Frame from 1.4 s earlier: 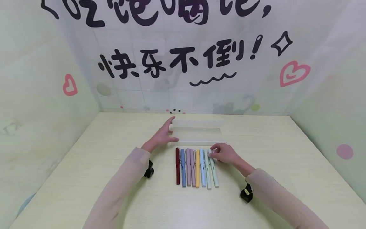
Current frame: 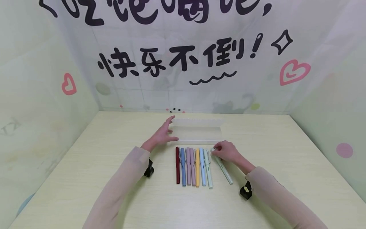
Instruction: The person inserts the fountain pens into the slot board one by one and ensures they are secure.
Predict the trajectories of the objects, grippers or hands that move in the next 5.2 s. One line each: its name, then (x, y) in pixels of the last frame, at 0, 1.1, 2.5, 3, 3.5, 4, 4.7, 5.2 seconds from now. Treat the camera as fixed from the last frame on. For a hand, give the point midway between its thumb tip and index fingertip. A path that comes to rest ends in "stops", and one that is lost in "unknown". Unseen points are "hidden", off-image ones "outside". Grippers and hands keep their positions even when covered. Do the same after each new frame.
pale mint fountain pen: (222, 167) (224, 152) (227, 128) (225, 123) (224, 123) (222, 125) stops
right hand: (208, 150) (212, 134) (220, 113) (221, 107) (219, 108) (217, 110) (215, 112) (215, 112)

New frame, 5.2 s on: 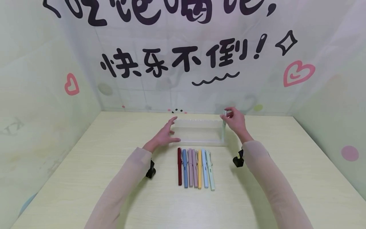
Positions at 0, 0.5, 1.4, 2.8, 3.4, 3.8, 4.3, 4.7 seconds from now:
right hand: (217, 113) (217, 113) (217, 112) (223, 109) (222, 111) (215, 120) (206, 141) (204, 150)

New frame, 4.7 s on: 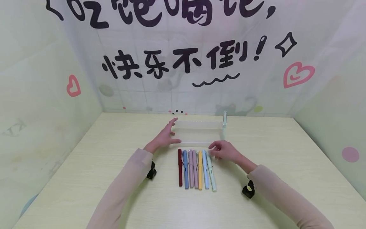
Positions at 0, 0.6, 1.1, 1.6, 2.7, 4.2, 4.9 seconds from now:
pale green fountain pen: (211, 171) (212, 171) (212, 172) (212, 172) (219, 170) (220, 153) (222, 138)
right hand: (204, 151) (202, 154) (202, 155) (202, 155) (205, 152) (210, 135) (214, 120)

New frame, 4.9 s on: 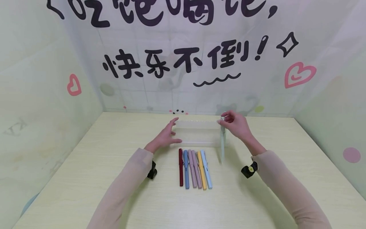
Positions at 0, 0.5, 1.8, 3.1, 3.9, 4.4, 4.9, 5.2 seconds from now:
pale green fountain pen: (222, 138) (224, 130) (223, 124) (221, 128) stops
right hand: (215, 119) (217, 112) (217, 107) (215, 113) stops

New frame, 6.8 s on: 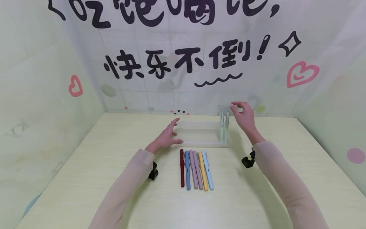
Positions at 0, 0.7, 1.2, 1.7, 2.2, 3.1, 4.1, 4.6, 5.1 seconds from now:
light blue fountain pen: (208, 170) (208, 170) (208, 170) (208, 170) (209, 170) (210, 170) (212, 171) (215, 171) (216, 167)
right hand: (226, 104) (215, 121) (204, 142) (199, 153) (197, 153) (198, 154) (200, 153) (201, 154) (203, 148)

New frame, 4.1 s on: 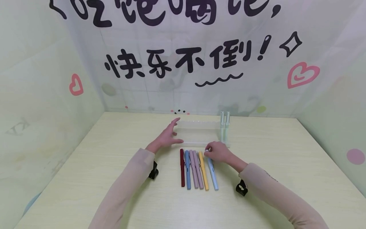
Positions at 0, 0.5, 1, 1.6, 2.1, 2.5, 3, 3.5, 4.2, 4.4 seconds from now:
light blue fountain pen: (212, 170) (215, 171) (216, 167) (219, 157) (220, 139) (220, 132) (221, 128) (220, 125) stops
right hand: (201, 152) (201, 153) (203, 148) (206, 137) (211, 120) (213, 113) (214, 111) stops

